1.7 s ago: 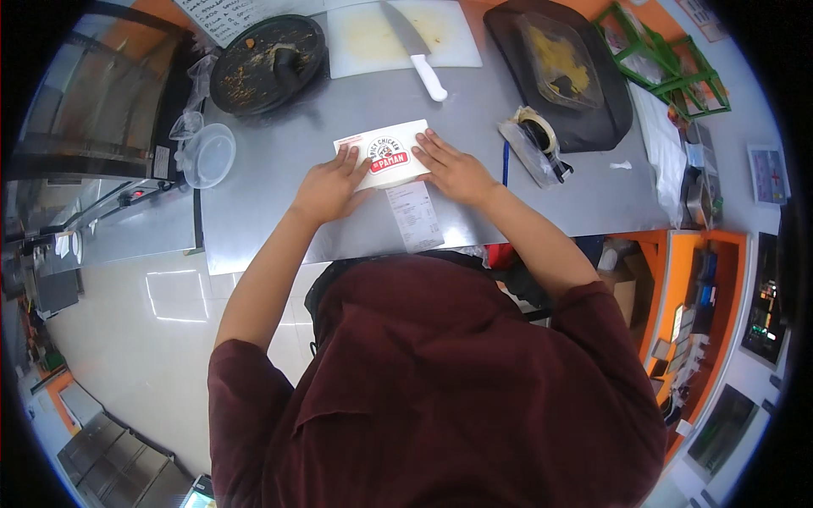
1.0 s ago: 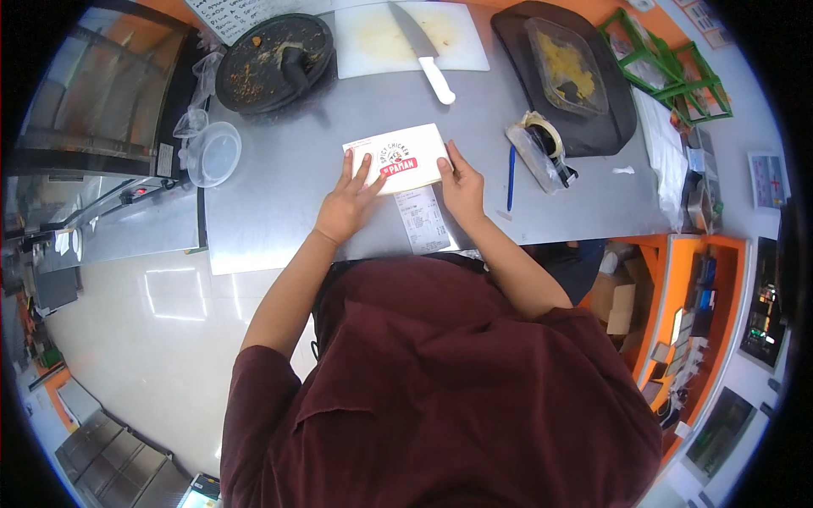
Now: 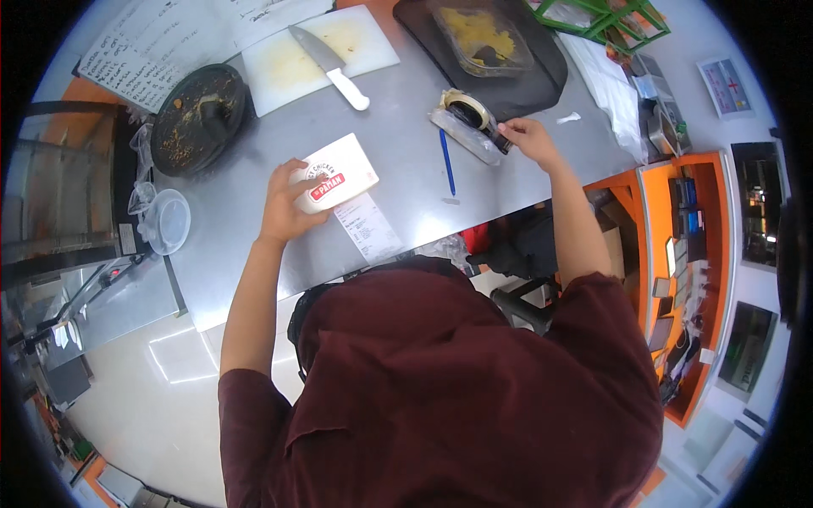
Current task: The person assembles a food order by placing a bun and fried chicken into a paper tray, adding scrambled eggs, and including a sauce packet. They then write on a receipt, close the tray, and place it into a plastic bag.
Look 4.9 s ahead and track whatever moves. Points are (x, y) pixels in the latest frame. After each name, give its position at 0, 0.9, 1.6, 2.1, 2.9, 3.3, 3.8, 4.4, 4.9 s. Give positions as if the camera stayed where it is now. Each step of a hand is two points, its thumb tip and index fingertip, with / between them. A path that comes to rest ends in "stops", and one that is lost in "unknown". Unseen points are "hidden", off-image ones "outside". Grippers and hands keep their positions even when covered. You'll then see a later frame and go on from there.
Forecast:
left hand: (324, 209)/(324, 178) (321, 211)/(320, 180) (336, 207)/(332, 174) (338, 208)/(340, 191) (327, 205)/(324, 177) (446, 268)/(456, 261) (464, 279)/(457, 288) (561, 203)/(553, 198) (564, 163)/(558, 147)
right hand: (500, 131)/(503, 129) (515, 151)/(513, 153) (348, 199)/(354, 176) (350, 193)/(367, 177) (424, 225)/(440, 223) (457, 337)/(460, 337) (530, 364)/(525, 364) (556, 362)/(554, 362) (637, 204)/(635, 197)

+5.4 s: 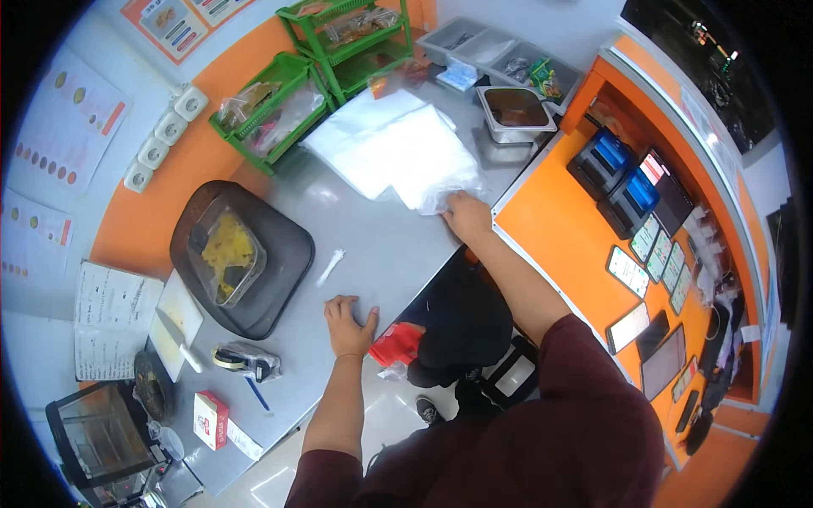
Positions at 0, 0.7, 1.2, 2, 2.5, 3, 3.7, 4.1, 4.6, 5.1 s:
translucent plastic bag: (429, 163) (432, 173) (435, 177) (433, 175) (432, 167) (429, 168) (483, 169) (541, 187) (622, 246) (626, 292)
left hand: (374, 311)/(354, 300) (371, 314)/(352, 301) (370, 312)/(352, 301) (370, 312)/(352, 301) (368, 309)/(351, 299) (366, 311)/(348, 301) (367, 310)/(349, 299) (365, 306)/(346, 294) (381, 301)/(357, 292) (527, 262)/(532, 245)
right hand: (443, 210)/(450, 207) (460, 220)/(458, 210) (488, 199)/(490, 211) (468, 221)/(484, 219) (455, 217)/(455, 212) (445, 196)/(455, 207) (524, 145)/(518, 146) (588, 185)/(590, 187) (663, 267)/(658, 255) (672, 320)/(667, 303)

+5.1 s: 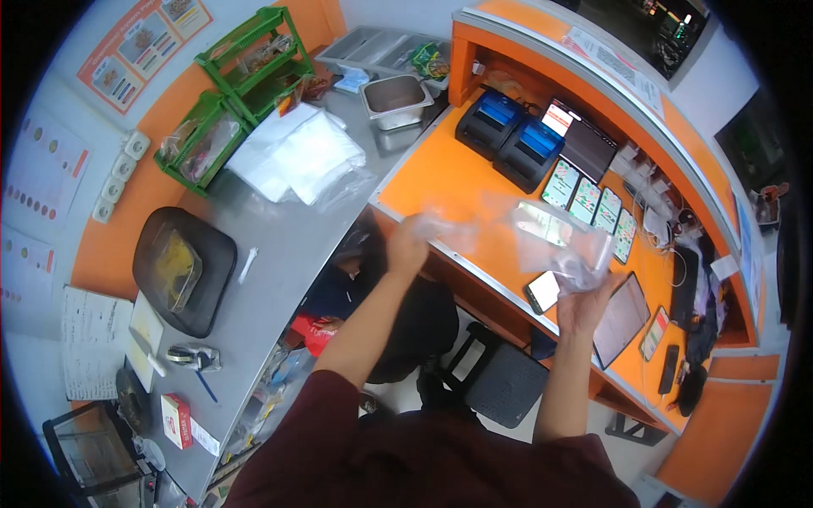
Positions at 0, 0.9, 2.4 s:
translucent plastic bag: (533, 241) (319, 187) (318, 173)
left hand: (423, 233)/(426, 215) (342, 227)/(320, 232) (285, 165)/(241, 179)
right hand: (597, 261)/(587, 243) (344, 203)/(341, 185) (359, 210)/(367, 188)

